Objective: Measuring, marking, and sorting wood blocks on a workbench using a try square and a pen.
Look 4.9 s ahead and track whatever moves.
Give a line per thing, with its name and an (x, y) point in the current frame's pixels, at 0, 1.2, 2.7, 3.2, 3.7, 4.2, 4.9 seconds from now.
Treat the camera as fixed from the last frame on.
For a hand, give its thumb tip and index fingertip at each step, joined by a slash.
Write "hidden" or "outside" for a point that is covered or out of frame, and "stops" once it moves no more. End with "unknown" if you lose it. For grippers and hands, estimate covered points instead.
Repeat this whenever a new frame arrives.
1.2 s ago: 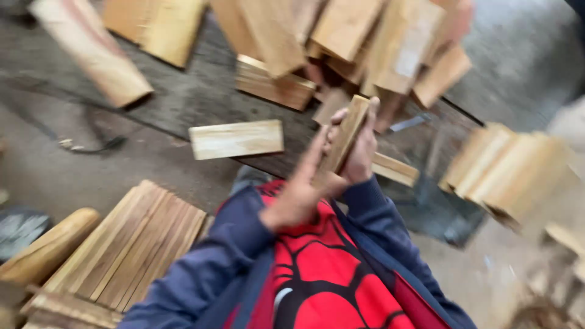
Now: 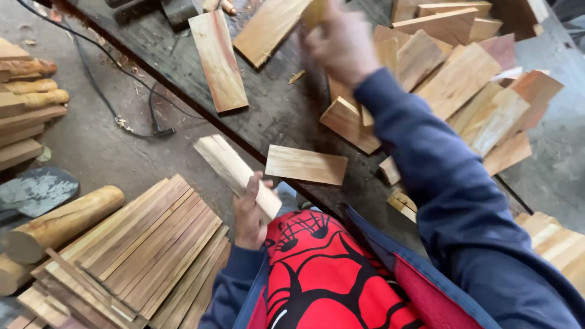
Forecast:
pale brown wood block: (238, 175) (443, 239) (524, 266) (490, 285) (460, 271) (467, 263) (462, 265)
yellowish wood block: (315, 12) (443, 251) (507, 285) (484, 278) (455, 257) (464, 253) (463, 256)
left hand: (253, 177)/(258, 174) (394, 259)/(388, 228) (475, 269)/(452, 245) (444, 277)/(439, 274) (408, 249)/(399, 221) (411, 237)/(400, 213) (425, 217)/(421, 201)
right hand: (320, 37)/(314, 23) (410, 282)/(427, 231) outside/(484, 280) (442, 300)/(465, 281) (436, 264)/(447, 254) (439, 261)/(468, 255) (465, 242)/(478, 237)

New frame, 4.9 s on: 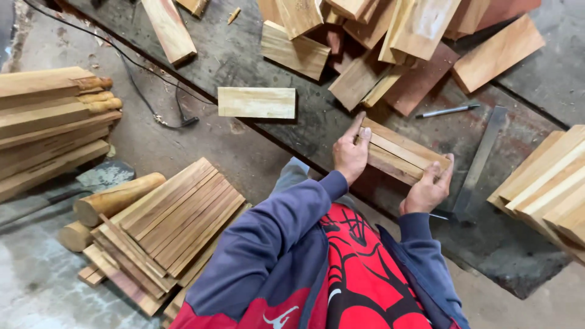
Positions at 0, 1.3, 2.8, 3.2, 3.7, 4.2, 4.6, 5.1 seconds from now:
pale brown wood block: (393, 166) (374, 142) stops
yellowish wood block: (398, 158) (378, 132) stops
pale wood block with red streak: (168, 27) (164, 27) (214, 9) (246, 55) (241, 46) (219, 19) hidden hidden
orange-brown wood block with rough edge: (192, 5) (192, 5) (192, 5) outside outside (188, 1) (225, 64) (253, 41)
left hand: (368, 129)/(364, 112) (174, 35)/(140, 30) (181, 42)/(201, 17) outside outside (165, 8)/outside (184, 28)/(185, 11) outside
right hand: (439, 161)/(456, 153) (294, 84)/(299, 74) outside (251, 24)/(261, 14) (237, 45)/(252, 30) (99, 4)/outside outside (233, 45)/(242, 8)

